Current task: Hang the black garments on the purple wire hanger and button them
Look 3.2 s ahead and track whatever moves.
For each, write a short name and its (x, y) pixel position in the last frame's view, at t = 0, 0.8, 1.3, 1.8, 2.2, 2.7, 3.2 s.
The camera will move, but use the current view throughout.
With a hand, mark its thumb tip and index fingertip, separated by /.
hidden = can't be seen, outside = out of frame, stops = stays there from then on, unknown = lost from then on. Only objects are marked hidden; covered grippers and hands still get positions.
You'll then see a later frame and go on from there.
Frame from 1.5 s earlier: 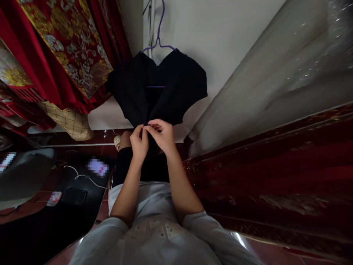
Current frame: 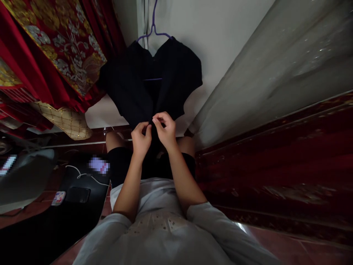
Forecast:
black garment: (152, 90) (156, 91) (154, 93) (148, 94) (149, 98) (149, 117) (157, 112)
left hand: (149, 125)/(151, 125) (160, 48)/(164, 44) (155, 52)/(154, 52) (149, 41)/(147, 41) (112, 80)/(104, 80) (132, 98)/(130, 100) (152, 111)/(153, 121)
right hand: (154, 119)/(153, 121) (160, 40)/(157, 46) (163, 51)/(159, 55) (151, 77)/(146, 77) (160, 102)/(157, 103) (161, 112)/(158, 109) (156, 75)/(152, 72)

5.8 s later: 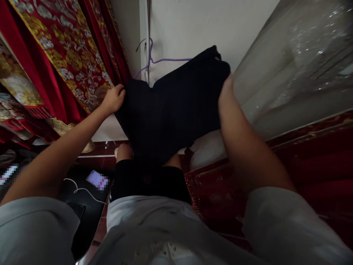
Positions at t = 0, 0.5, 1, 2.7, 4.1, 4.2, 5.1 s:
black garment: (168, 107) (159, 116) (171, 90) (149, 105) (156, 116) stops
purple wire hanger: (151, 65) (150, 69) (174, 24) hidden (148, 71) stops
left hand: (125, 87)/(126, 92) (121, 85)/(122, 88) (139, 72)/(138, 70) (143, 128)/(144, 124) (155, 144)/(153, 145) (155, 142)/(152, 142) (146, 83)/(142, 84)

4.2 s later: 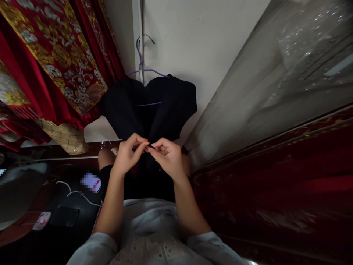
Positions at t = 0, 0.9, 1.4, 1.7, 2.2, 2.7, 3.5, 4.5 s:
black garment: (150, 116) (152, 117) (149, 120) (146, 123) (149, 117) (154, 117) (133, 148) (142, 134)
left hand: (148, 143)/(146, 143) (139, 82)/(136, 84) (135, 84)/(133, 86) (130, 95)/(131, 97) (143, 100)/(142, 102) (148, 115)/(149, 111) (136, 123)/(133, 133) (122, 145)/(122, 143)
right hand: (147, 148)/(153, 149) (148, 156)/(152, 154) (137, 88)/(137, 88) (133, 92)/(132, 93) (141, 86)/(146, 87) (197, 89)/(192, 95) (134, 119)/(133, 136) (159, 98)/(161, 103)

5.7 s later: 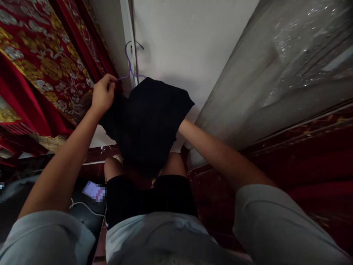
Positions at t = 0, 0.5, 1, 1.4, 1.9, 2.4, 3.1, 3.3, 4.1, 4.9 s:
black garment: (148, 121) (139, 109) (120, 162) (139, 120) (138, 122) (132, 124) (131, 125) (130, 125) (145, 120) (143, 121)
purple wire hanger: (132, 77) (108, 78) (119, 120) (155, 71) (137, 76) (138, 81) stops
left hand: (116, 82)/(116, 84) (110, 83)/(108, 83) (139, 100)/(134, 98) (101, 107)/(112, 111) (108, 112)/(109, 113) (114, 130)/(114, 131) (117, 139)/(115, 141) (119, 139)/(117, 141) (142, 152)/(142, 147) (141, 95)/(140, 89)

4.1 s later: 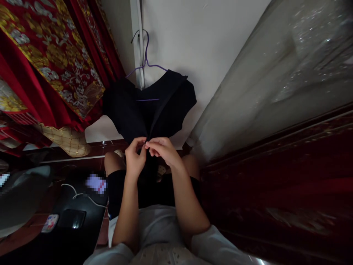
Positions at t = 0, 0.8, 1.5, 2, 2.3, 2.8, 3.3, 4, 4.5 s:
black garment: (150, 112) (148, 114) (146, 111) (145, 112) (144, 114) (147, 113) (149, 135) (146, 134) (157, 136)
left hand: (146, 145)/(146, 139) (147, 86)/(147, 79) (149, 83)/(141, 88) (145, 74)/(137, 84) (150, 70)/(144, 78) (111, 116)/(108, 120) (140, 101)/(148, 105) (122, 141)/(127, 139) (135, 154)/(133, 148)
right hand: (145, 144)/(145, 150) (153, 74)/(153, 81) (141, 85)/(148, 91) (140, 79)/(147, 86) (144, 87)/(146, 93) (151, 111)/(153, 114) (140, 116)/(142, 116) unknown

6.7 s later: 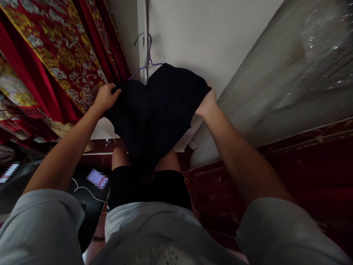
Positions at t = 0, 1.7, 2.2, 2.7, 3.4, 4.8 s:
black garment: (154, 114) (147, 108) (150, 116) (153, 115) (149, 115) (148, 108)
purple wire hanger: (149, 66) hidden (144, 77) stops
left hand: (122, 88)/(120, 90) (138, 122)/(140, 117) (150, 140)/(147, 140) (154, 148)/(141, 131) (148, 150)/(144, 141) (155, 148)/(152, 146)

